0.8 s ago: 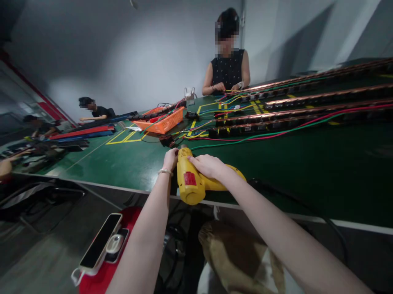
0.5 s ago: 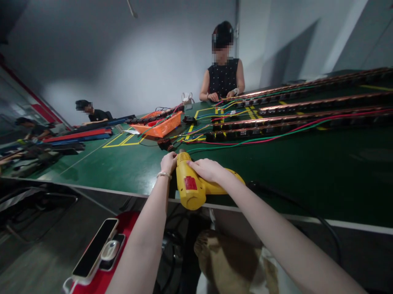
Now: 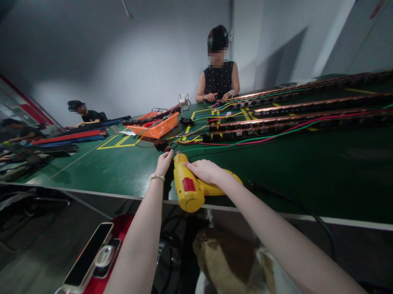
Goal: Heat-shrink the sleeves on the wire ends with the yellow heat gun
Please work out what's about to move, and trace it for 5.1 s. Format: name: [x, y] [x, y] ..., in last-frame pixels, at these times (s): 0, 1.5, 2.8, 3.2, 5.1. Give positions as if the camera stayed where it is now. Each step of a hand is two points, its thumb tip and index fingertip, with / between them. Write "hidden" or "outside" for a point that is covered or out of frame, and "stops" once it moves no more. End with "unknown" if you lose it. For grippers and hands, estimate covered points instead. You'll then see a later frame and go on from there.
yellow heat gun: [192, 185] [233, 174] [189, 185] [210, 179] [189, 184]
right hand: [185, 163]/[191, 172] [237, 163]/[237, 168] [196, 172]/[200, 176] [216, 169]/[219, 173] [193, 172]/[199, 174]

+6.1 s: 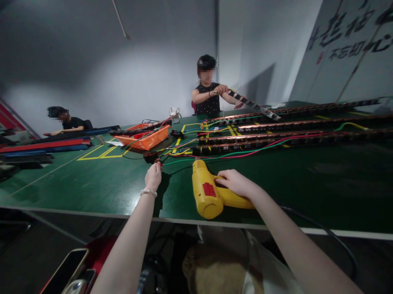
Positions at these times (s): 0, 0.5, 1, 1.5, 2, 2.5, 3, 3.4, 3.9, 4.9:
yellow heat gun: [211, 192] [180, 199] [172, 201] [195, 197] [219, 191] [212, 191] [182, 199] [176, 200] [180, 201] [201, 191]
left hand: [159, 162]/[162, 171] [160, 163]/[163, 170] [159, 163]/[161, 171] [159, 163]/[162, 171] [159, 162]/[162, 170] [159, 162]/[163, 171] [160, 163]/[162, 171] [160, 163]/[162, 170] [162, 163]/[162, 171] [168, 166]/[168, 170]
right hand: [215, 180]/[219, 185] [186, 186]/[191, 190] [179, 187]/[185, 192] [201, 186]/[204, 190] [224, 181]/[227, 185] [218, 180]/[219, 184] [189, 186]/[192, 189] [182, 187]/[187, 190] [185, 188]/[191, 192] [196, 214]/[198, 174]

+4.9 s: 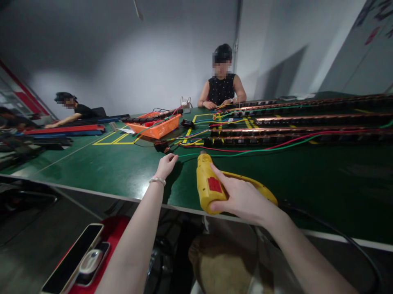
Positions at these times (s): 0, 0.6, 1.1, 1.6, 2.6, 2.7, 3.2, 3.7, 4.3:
yellow heat gun: [214, 184] [189, 188] [196, 188] [238, 183] [185, 186] [185, 186] [197, 190] [235, 183] [219, 186]
left hand: [178, 156]/[178, 160] [174, 152]/[174, 162] [171, 152]/[172, 162] stops
right hand: [208, 206]/[211, 166] [183, 223]/[185, 172] [193, 222]/[192, 171] [234, 212]/[235, 166] [174, 225]/[182, 173] [173, 224]/[183, 172] [191, 227]/[194, 175] [229, 212]/[233, 169] [209, 218]/[219, 172]

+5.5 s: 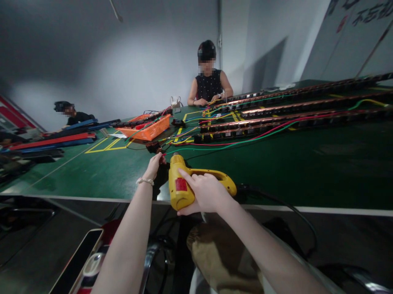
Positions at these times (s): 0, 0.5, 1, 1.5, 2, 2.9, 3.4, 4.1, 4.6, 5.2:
yellow heat gun: [183, 183] [210, 180] [216, 176] [184, 180] [170, 183] [211, 176] [217, 176] [172, 181] [174, 182] [208, 175]
right hand: [177, 213]/[180, 169] [208, 210]/[207, 165] [211, 203]/[215, 162] [174, 210]/[185, 168] [159, 216]/[170, 170] [209, 205]/[208, 162] [212, 205]/[215, 162] [163, 215]/[171, 169] [166, 217]/[172, 170] [205, 202]/[207, 163]

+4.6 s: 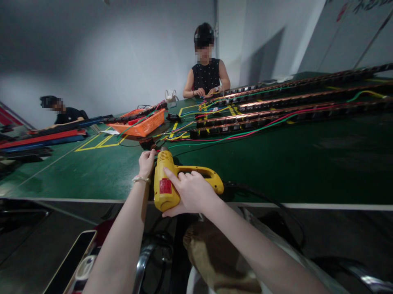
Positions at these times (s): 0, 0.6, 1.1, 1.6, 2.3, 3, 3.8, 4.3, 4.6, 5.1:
yellow heat gun: [169, 181] [205, 173] [209, 173] [209, 173] [196, 172] [175, 176] [187, 173] [213, 167] [208, 167] [175, 176]
red wire: [246, 134] [246, 134] [246, 134] [249, 131] [241, 133] [239, 130] [249, 128] [245, 127] [242, 129] [239, 132]
left hand: [154, 150]/[157, 157] [154, 150]/[157, 155] [171, 146]/[172, 149] [187, 145]/[186, 143] [168, 144]/[168, 153] [162, 145]/[163, 153] stops
right hand: [160, 218]/[166, 168] [202, 202]/[203, 159] [205, 204]/[207, 160] [205, 206]/[207, 159] [190, 197]/[195, 160] [167, 208]/[175, 164] [186, 199]/[184, 160] [213, 197]/[212, 154] [204, 198]/[208, 155] [168, 209]/[177, 164]

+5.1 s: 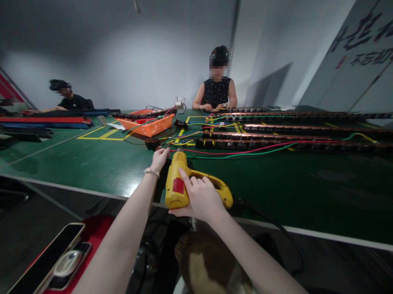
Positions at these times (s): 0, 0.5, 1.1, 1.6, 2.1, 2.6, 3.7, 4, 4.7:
yellow heat gun: [180, 180] [178, 183] [213, 183] [204, 182] [175, 181] [176, 184] [221, 181] [210, 180] [176, 184]
red wire: [251, 150] [257, 150] [258, 148] [255, 146] [260, 144] [266, 144] [258, 145] stops
right hand: [169, 213]/[182, 169] [167, 216]/[179, 170] [206, 212]/[213, 169] [192, 210]/[206, 171] [161, 213]/[177, 169] [162, 215]/[177, 170] [211, 208]/[222, 169] [198, 207]/[213, 169] [161, 217]/[177, 170]

